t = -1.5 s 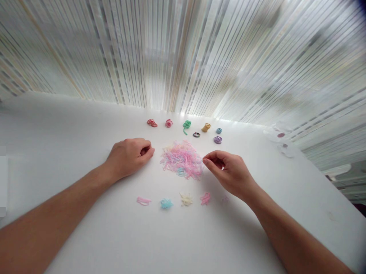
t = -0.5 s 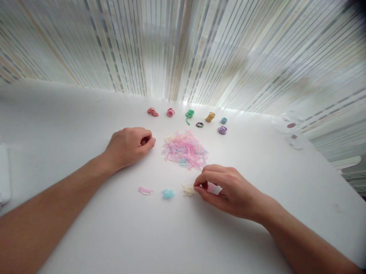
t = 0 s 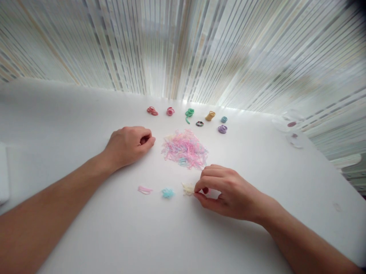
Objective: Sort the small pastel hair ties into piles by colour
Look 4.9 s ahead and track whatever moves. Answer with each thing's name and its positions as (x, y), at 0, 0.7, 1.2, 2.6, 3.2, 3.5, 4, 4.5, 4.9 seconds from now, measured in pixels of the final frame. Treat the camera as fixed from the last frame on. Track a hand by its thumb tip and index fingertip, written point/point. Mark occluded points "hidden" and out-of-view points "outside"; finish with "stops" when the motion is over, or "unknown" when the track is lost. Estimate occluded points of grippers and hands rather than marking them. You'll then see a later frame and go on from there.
light pink hair tie: hidden hidden hidden (191, 167) (189, 168) (191, 168) (209, 157) (215, 158) (216, 150)
right hand: (199, 191)/(199, 198) (212, 163)/(215, 173) (225, 139)/(223, 147) (197, 170)/(196, 175) (193, 168)/(193, 174) (196, 167)/(195, 173) (211, 155)/(213, 161) (219, 155)/(220, 159) (221, 152)/(218, 154)

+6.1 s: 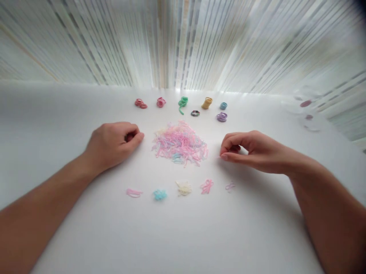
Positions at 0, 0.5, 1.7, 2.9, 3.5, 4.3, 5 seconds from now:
light pink hair tie: (219, 158) (213, 164) (212, 163) (206, 159) (204, 161) (202, 164) (201, 165)
right hand: (221, 157)/(227, 161) (219, 165)/(225, 168) (216, 156)/(222, 163) (214, 158)/(212, 161) (212, 161)/(212, 164) (209, 167)/(210, 167) (205, 167)/(204, 168)

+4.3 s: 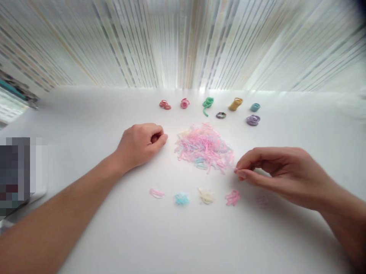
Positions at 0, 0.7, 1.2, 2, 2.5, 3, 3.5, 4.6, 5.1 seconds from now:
light pink hair tie: (234, 171) (233, 172) (195, 179) (165, 187) (164, 185) (165, 190) stops
right hand: (242, 176)/(244, 175) (238, 175)/(237, 176) (198, 179)/(197, 184) (171, 185)/(166, 190) (178, 186)/(165, 188) (179, 190)/(166, 195) (217, 153)/(211, 153) (269, 141)/(263, 144) (216, 177)/(213, 178)

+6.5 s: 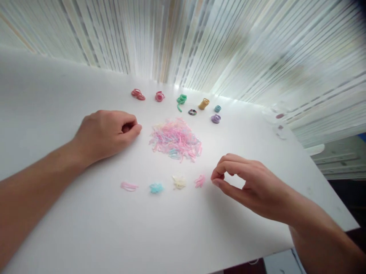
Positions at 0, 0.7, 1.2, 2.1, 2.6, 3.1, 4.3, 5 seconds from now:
right hand: (217, 179)/(217, 186) (215, 182)/(213, 186) (232, 141)/(230, 144) (209, 149)/(204, 147) (209, 150)/(203, 148) (210, 152)/(206, 153) (209, 148)/(202, 146) (208, 150)/(203, 148)

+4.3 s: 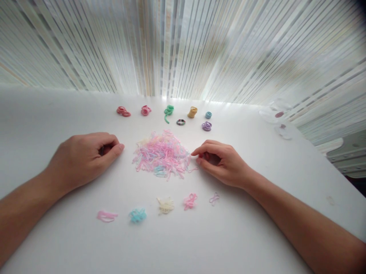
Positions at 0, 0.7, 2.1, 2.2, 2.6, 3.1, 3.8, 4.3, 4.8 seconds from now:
bright pink hair tie: (192, 167) (192, 167) (193, 170) (193, 172) (194, 172) (194, 197) (193, 200) (192, 201) hidden
right hand: (200, 160)/(192, 159) (199, 163)/(194, 161) (200, 169)/(200, 172) (199, 171)/(200, 175) (198, 173)/(202, 177) (198, 192)/(201, 198) (199, 198)/(199, 204) (204, 162)/(208, 169) (202, 160)/(204, 164)

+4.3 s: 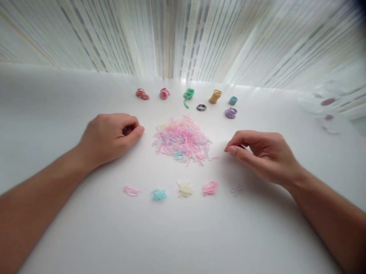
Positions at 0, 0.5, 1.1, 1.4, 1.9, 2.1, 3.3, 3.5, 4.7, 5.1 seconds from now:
light pink hair tie: (213, 158) (213, 158) (214, 158) (214, 159) (213, 160) (213, 161) (135, 189) (124, 190) (115, 200) (113, 203)
left hand: (142, 129)/(134, 136) (141, 129)/(132, 136) (141, 129)/(132, 135) (140, 129)/(133, 135) (142, 130)/(134, 139) (142, 131)/(134, 139) (142, 130)/(140, 139) stops
right hand: (228, 150)/(232, 157) (224, 147)/(226, 152) (220, 158)/(218, 161) (222, 159)/(220, 162) (224, 160)/(223, 163) (225, 161)/(225, 163) (159, 178)/(153, 183) (150, 180)/(142, 185) (145, 200)/(125, 200) (151, 181)/(132, 180)

